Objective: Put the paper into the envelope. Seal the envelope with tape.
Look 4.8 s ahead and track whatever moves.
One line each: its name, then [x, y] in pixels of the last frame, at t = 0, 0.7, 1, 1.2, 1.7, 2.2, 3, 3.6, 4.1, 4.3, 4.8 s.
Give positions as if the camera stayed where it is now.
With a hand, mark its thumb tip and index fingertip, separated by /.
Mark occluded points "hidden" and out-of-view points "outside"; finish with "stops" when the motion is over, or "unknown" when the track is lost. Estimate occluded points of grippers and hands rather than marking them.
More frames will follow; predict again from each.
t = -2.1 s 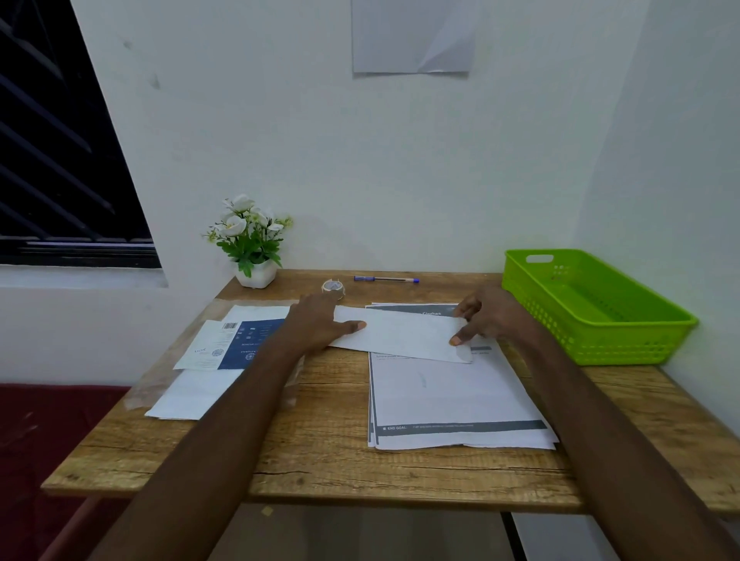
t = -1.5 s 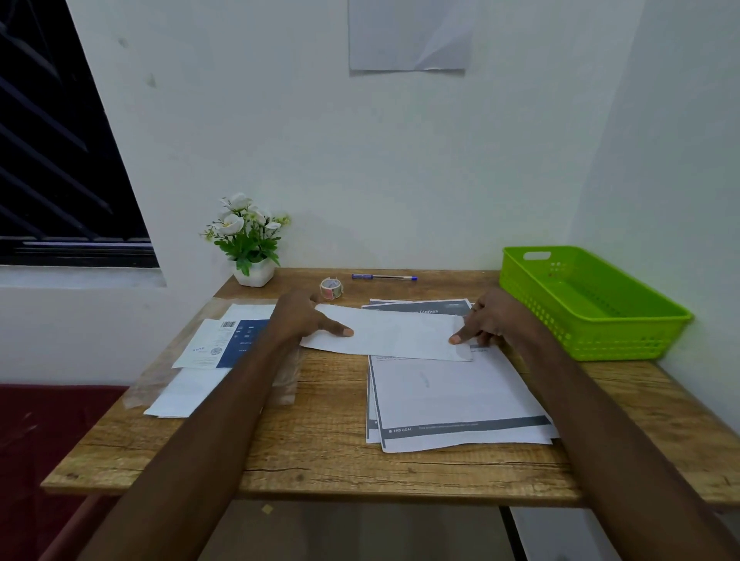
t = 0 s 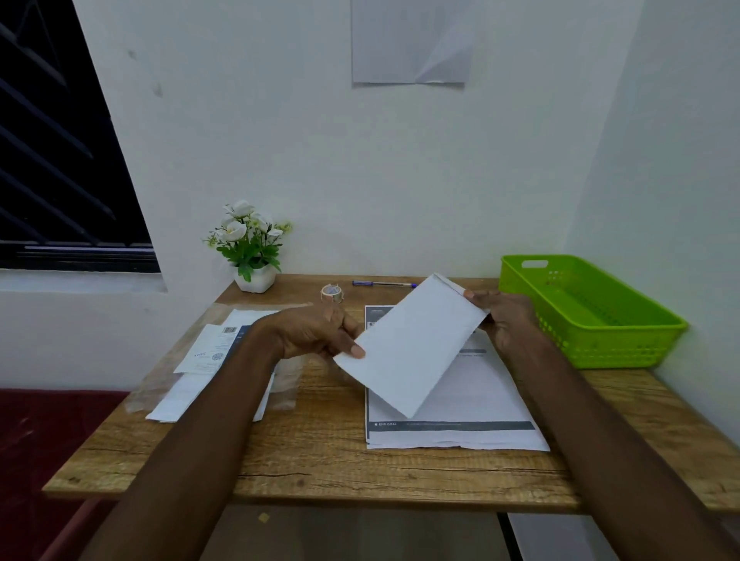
white envelope: [412, 344] [421, 396] [421, 399] stops
small tape roll: [332, 295] [332, 295] [332, 295] [332, 295] [332, 295] [332, 295] [329, 292] [328, 305] [330, 304] [330, 307] [333, 310]
left hand: [364, 352]/[368, 353] [371, 329]/[366, 315] [368, 330]/[376, 322] [366, 335]/[376, 327] [365, 336]/[373, 331] [324, 308]/[331, 300] [320, 291]/[314, 294] [319, 300]/[319, 308] [326, 297]/[328, 307] stops
right hand: [463, 299]/[470, 299] [417, 329]/[413, 322] [413, 338]/[407, 325] [413, 336]/[408, 327] [425, 335]/[412, 332] [383, 314]/[378, 310] [331, 300]/[335, 299] [335, 315]/[331, 305] [345, 308]/[352, 302] [350, 316]/[351, 309] [343, 322]/[347, 315]

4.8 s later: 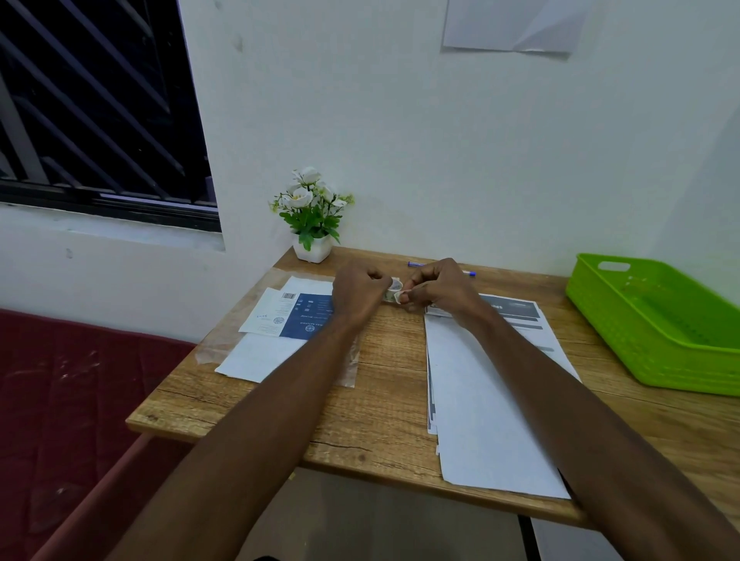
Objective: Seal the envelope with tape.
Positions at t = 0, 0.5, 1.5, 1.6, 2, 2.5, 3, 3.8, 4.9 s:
small tape roll: [393, 289] [390, 272] stops
piece of patterned tape: hidden [397, 284] [510, 292] [504, 293] [489, 306] [486, 317] [486, 312] [481, 316] [478, 324]
left hand: [388, 275]/[388, 280] [383, 279]/[378, 264] [446, 308]/[448, 292] [448, 311]/[452, 299] [444, 322]/[451, 319] [436, 325]/[461, 324] [438, 326]/[460, 324] [447, 331]/[464, 318] [447, 332]/[463, 319]
right hand: [403, 303]/[406, 297] [398, 292]/[398, 286] [523, 297]/[518, 287] [521, 301]/[514, 291] [503, 316]/[500, 302] [498, 327]/[494, 312] [490, 320]/[496, 315] [485, 317]/[483, 318] [486, 327]/[479, 325]

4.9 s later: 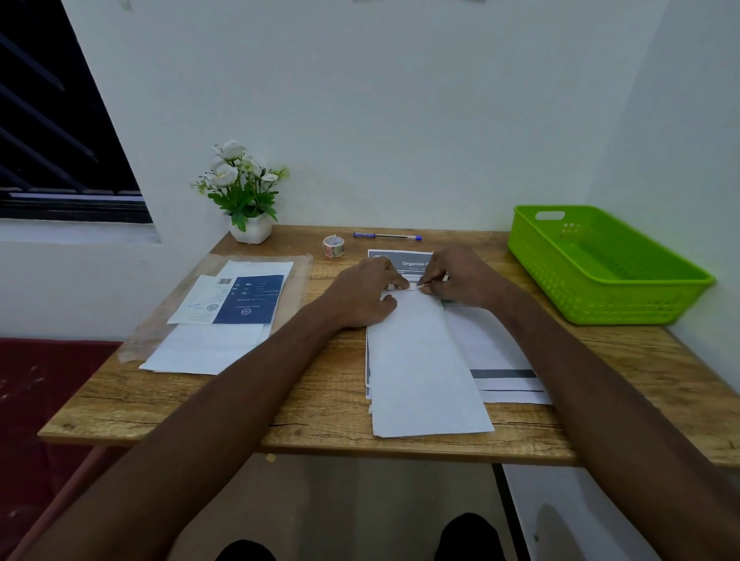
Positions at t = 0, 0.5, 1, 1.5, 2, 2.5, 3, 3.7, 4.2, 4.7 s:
white envelope: [419, 355] [418, 355] [418, 356] [414, 354] [417, 356] [421, 355] [422, 353] [422, 355] [424, 363] [407, 315]
piece of patterned tape: [421, 287] [423, 287] [426, 292] [426, 287] [425, 289] [423, 288] [423, 287] hidden hidden [400, 239]
left hand: [389, 297]/[405, 284] [389, 300]/[410, 281] [387, 298]/[418, 288] [403, 295]/[413, 279] [401, 297]/[387, 288] [386, 292]/[379, 287] [384, 288]/[386, 282] [377, 290]/[367, 280] [378, 287]/[371, 284] [350, 240]/[343, 243]
right hand: [428, 289]/[422, 287] [451, 289]/[433, 292] [455, 289]/[430, 290] [453, 285]/[430, 286] [426, 298]/[437, 285] [427, 296]/[437, 285] [428, 278]/[439, 282] [412, 308]/[427, 282] [415, 294]/[427, 279] [420, 288]/[422, 278]

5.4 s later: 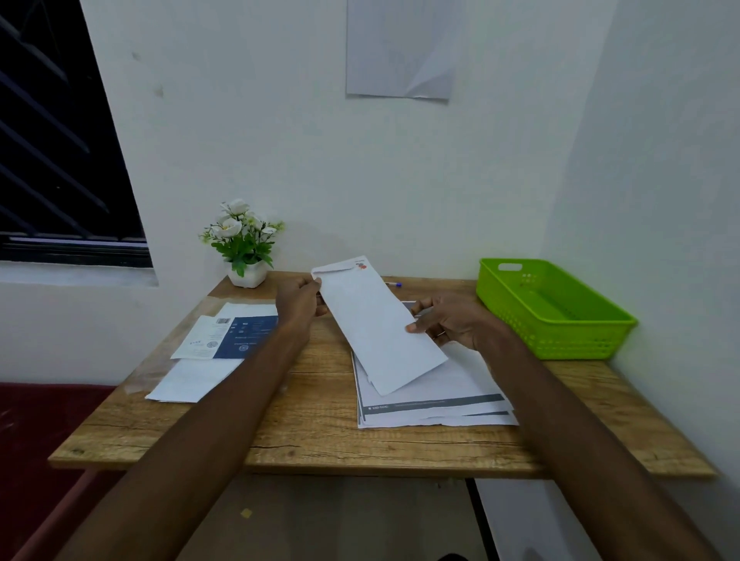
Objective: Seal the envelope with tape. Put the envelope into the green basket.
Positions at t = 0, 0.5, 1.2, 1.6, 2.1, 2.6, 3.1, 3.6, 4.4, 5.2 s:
white envelope: [376, 324] [407, 324] [526, 291] [545, 278] [545, 299] [542, 306] [531, 302] stops
piece of patterned tape: [361, 265] [393, 270] [517, 231] [539, 234] [536, 276] [533, 288] hidden hidden [520, 288] [520, 288]
left hand: [317, 281]/[322, 284] [358, 299]/[359, 300] [488, 276]/[476, 269] [526, 270]/[511, 257] [531, 294]/[515, 309] [535, 296]/[522, 314] [541, 293]/[516, 317] [529, 295]/[511, 300] [371, 292]/[368, 295] [362, 306]/[351, 313]
right hand: [409, 335]/[410, 322] [448, 337]/[447, 327] [562, 305]/[573, 301] [580, 290]/[595, 283] [588, 303]/[595, 291] [581, 314]/[580, 301] [550, 315]/[556, 317] [538, 318]/[548, 315] [460, 305]/[460, 295] [453, 319]/[464, 325]

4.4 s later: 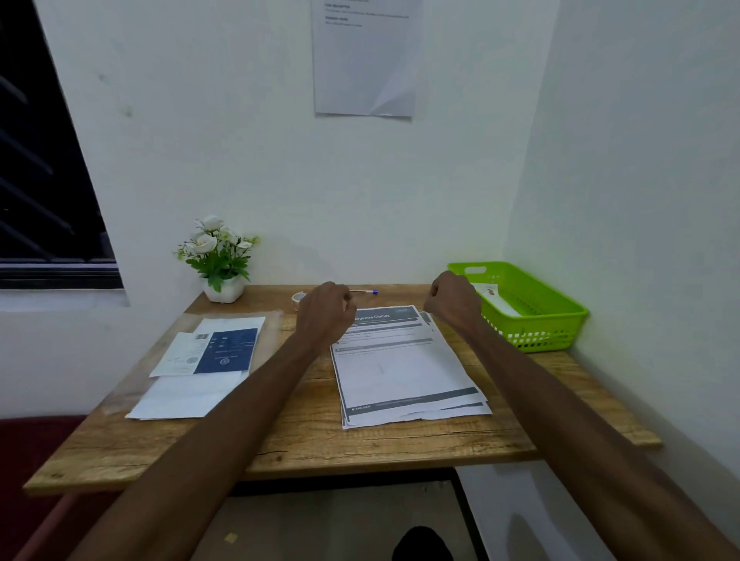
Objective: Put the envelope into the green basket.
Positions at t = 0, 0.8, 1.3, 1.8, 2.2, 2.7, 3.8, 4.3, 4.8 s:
printed sheet titled Organize Clothes: [399, 359] [399, 359] [399, 359] [395, 359] [395, 355] [392, 354] [400, 371] stops
left hand: [349, 300]/[347, 303] [342, 314]/[331, 321] [336, 326]/[322, 314] [335, 316]/[332, 311] [341, 309]/[333, 304] [338, 311]/[335, 298] [375, 345]/[361, 333] [362, 336]/[373, 331] [358, 343]/[334, 342]
right hand: [434, 307]/[434, 298] [428, 322]/[439, 327] [420, 337]/[440, 331] [426, 337]/[440, 325] [425, 329]/[434, 307] [427, 319]/[432, 315] [389, 349]/[398, 329] [368, 346]/[366, 329] [401, 343]/[419, 339]

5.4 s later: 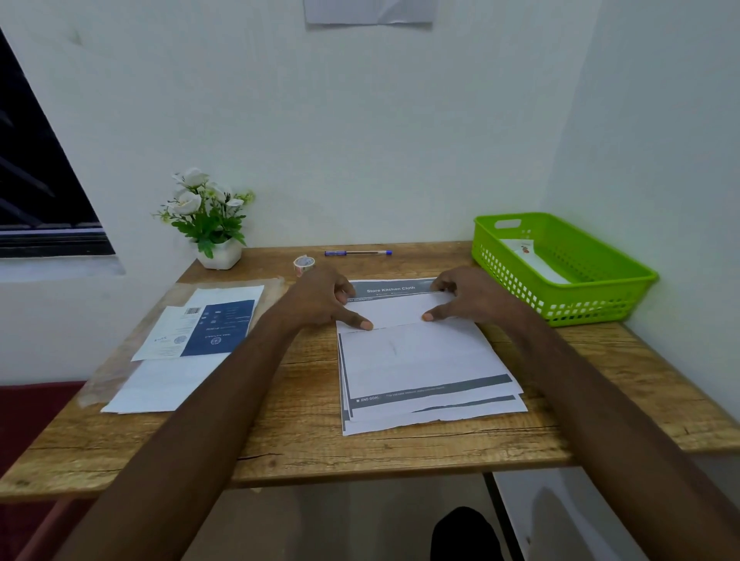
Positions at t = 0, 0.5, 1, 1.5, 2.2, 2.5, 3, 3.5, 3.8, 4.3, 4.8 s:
printed sheet titled Organize Clothes: [416, 347] [417, 346] [417, 345] [411, 336] [409, 322] [413, 327] [412, 328] [409, 326] [406, 330] [406, 325] [402, 333]
left hand: [369, 324]/[354, 296] [369, 326]/[356, 304] [370, 323]/[364, 295] [366, 283]/[360, 277] [370, 291]/[363, 283] [369, 297]/[371, 289] [370, 303]/[377, 302] [388, 317]/[378, 299] [387, 312]/[379, 295] [382, 324]/[362, 294] [379, 327]/[363, 302]
right hand: [424, 319]/[435, 293] [424, 319]/[431, 293] [425, 322]/[432, 280] [441, 289]/[444, 275] [438, 284]/[447, 274] [434, 297]/[436, 283] [431, 305]/[424, 299] [405, 321]/[404, 302] [408, 305]/[398, 297] [415, 313]/[420, 288] [421, 331]/[422, 300]

